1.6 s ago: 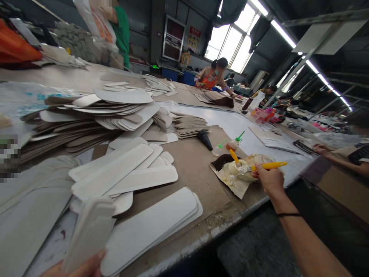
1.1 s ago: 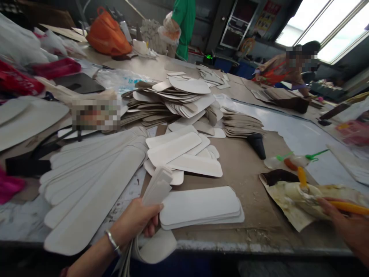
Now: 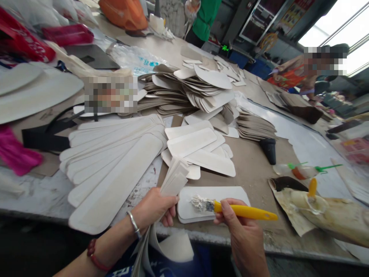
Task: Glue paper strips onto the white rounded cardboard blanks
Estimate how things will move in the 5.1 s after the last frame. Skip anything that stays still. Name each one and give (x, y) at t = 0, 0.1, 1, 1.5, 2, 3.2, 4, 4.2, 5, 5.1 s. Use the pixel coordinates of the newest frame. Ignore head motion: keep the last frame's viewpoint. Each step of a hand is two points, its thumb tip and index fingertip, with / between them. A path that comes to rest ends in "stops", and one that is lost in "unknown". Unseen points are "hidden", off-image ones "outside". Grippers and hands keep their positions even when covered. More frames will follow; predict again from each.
yellow-handled glue brush: (234, 209) (228, 210) (260, 214) (284, 216) (287, 220) (209, 208) (249, 221) (278, 228) (196, 194) (195, 193)
bundle of paper strips: (164, 199) (164, 198) (168, 195) (169, 194) (164, 199) (175, 210) (173, 216) (155, 209) (167, 196) (167, 196)
single paper strip: hidden hidden hidden hidden hidden (184, 200) (235, 207) (262, 248) (222, 217) (223, 217)
left hand: (181, 198)/(176, 213) (181, 198)/(176, 213) (183, 198)/(177, 215) (182, 198)/(177, 216) (182, 201)/(173, 211) (196, 220)/(192, 235) (199, 220)/(192, 224) (182, 207)/(177, 208) (182, 203)/(180, 213) (182, 203)/(180, 213)
right hand: (221, 203)/(221, 202) (218, 202)/(218, 202) (246, 205)/(246, 205) (269, 207)/(270, 207) (272, 209)/(262, 208) (189, 205)/(194, 214) (234, 207)/(226, 207) (247, 220)/(248, 234) (195, 204)/(199, 204) (195, 204)/(198, 204)

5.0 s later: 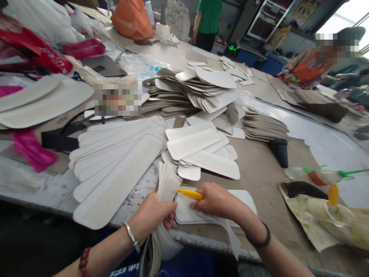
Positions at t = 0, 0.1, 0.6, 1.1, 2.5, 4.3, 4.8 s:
yellow-handled glue brush: (195, 195) (194, 195) (193, 197) (261, 206) (260, 198) (271, 220) (268, 204)
bundle of paper strips: (164, 196) (164, 196) (168, 196) (169, 196) (170, 195) (149, 193) (150, 188)
white rounded cardboard blank: (214, 206) (214, 206) (214, 206) (214, 206) (214, 206) (210, 213) (204, 202)
single paper strip: (222, 222) (222, 222) (226, 225) (214, 209) (212, 207) (210, 213) (204, 203)
left hand: (179, 204)/(176, 214) (179, 205)/(177, 214) (181, 201)/(176, 216) (188, 204)/(175, 220) (186, 203)/(175, 218) (166, 194)/(153, 216) (167, 193)/(152, 213)
right hand: (193, 206)/(198, 206) (193, 207)/(198, 206) (196, 210)/(199, 208) (251, 207)/(255, 215) (253, 200)/(252, 202) (250, 216)/(257, 231) (251, 200)/(253, 215)

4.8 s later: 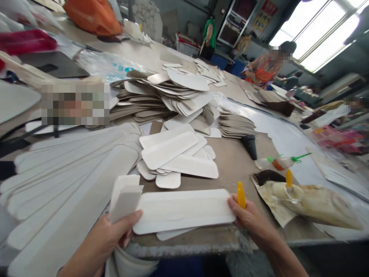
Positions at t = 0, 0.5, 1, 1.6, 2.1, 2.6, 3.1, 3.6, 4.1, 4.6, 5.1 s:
yellow-handled glue brush: (242, 199) (241, 199) (256, 190) (196, 215) (219, 215) (204, 220) (237, 219) (244, 226) (213, 255) (239, 247) (209, 240)
bundle of paper strips: (123, 208) (128, 205) (117, 187) (144, 210) (145, 208) (139, 212) (138, 213) (139, 212) (139, 213) (140, 232) (155, 243)
white rounded cardboard blank: (184, 210) (184, 211) (174, 158) stops
white rounded cardboard blank: (176, 232) (176, 232) (176, 232) (176, 232) (176, 232) (193, 215) stops
single paper strip: (184, 210) (184, 211) (174, 158) stops
left hand: (143, 208)/(128, 236) (147, 211)/(129, 239) (148, 187)/(140, 201) (160, 217)/(153, 237) (165, 211)/(157, 232) (158, 215)/(151, 240) (158, 217)/(148, 245) (159, 218)/(148, 248) (159, 219)/(150, 243) (167, 240)/(161, 258) (181, 254)/(178, 259)
right hand: (228, 198)/(231, 211) (227, 198)/(230, 209) (250, 172)/(237, 177) (184, 208)/(186, 212) (206, 207)/(208, 210) (190, 212)/(192, 217) (224, 210)/(225, 213) (231, 215)/(230, 217) (203, 239)/(201, 238) (223, 235)/(213, 241) (185, 231)/(185, 245)

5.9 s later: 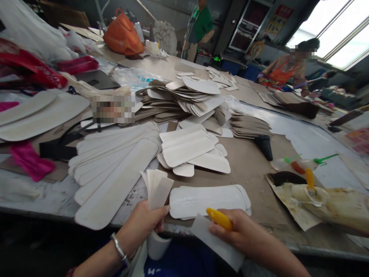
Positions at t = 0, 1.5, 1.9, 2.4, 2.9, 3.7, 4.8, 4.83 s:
yellow-handled glue brush: (221, 220) (230, 193) (227, 193) (225, 192) (232, 192) (247, 194) (265, 204) (265, 204)
bundle of paper strips: (156, 199) (164, 192) (163, 190) (166, 188) (166, 189) (166, 190) (155, 191) (155, 191)
single paper strip: (218, 242) (201, 203) (201, 202) (199, 202) (199, 203) (200, 202) (208, 205) (208, 205)
left hand: (174, 204)/(167, 218) (176, 199)/(169, 216) (178, 198)/(170, 216) (179, 195)/(169, 216) (179, 197)/(169, 214) (177, 198)/(166, 219) (171, 197)/(155, 216) (171, 197)/(154, 216)
right hand: (211, 224)/(218, 236) (229, 194)/(230, 197) (226, 194)/(229, 197) (228, 194)/(228, 197) (231, 193)/(234, 196) (246, 194)/(242, 198) (244, 203)/(251, 214) (244, 203)/(251, 214)

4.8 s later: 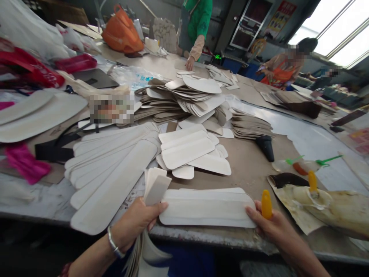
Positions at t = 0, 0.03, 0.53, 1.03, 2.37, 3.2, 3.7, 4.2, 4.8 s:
yellow-handled glue brush: (266, 209) (266, 209) (263, 210) (264, 209) (253, 200) (333, 195) (348, 199) outside (216, 209)
bundle of paper strips: (153, 195) (154, 196) (154, 194) (153, 193) (170, 195) hidden hidden (168, 194) (166, 196)
white rounded cardboard blank: (208, 209) (208, 209) (204, 209) (203, 208) (182, 146) stops
single paper strip: (208, 209) (208, 209) (203, 209) (202, 209) (182, 146) stops
left hand: (170, 201)/(153, 222) (170, 201)/(153, 222) (170, 201)/(153, 215) (169, 201)/(152, 215) (184, 202)/(171, 225) unknown
right hand: (245, 207)/(252, 218) (245, 207)/(252, 219) (242, 207)/(251, 219) (241, 207)/(249, 219) (264, 187)/(245, 190) (320, 190)/(329, 199) (332, 194)/(333, 197) outside (216, 201)/(213, 206)

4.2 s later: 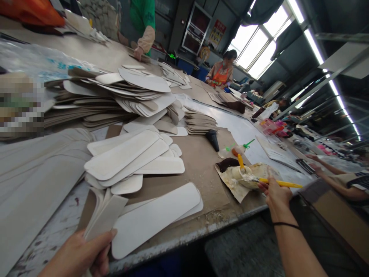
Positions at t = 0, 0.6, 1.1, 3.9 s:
yellow-handled glue brush: (272, 182) (161, 217) (153, 223) hidden
bundle of paper strips: (103, 220) (96, 226) (95, 225) (80, 242)
left hand: (120, 227)/(104, 262) (114, 237)/(107, 258) (108, 243)/(102, 263) (112, 236)/(100, 270)
right hand: (271, 176)/(271, 179) (160, 209)/(160, 214) (148, 217)/(151, 220) unknown

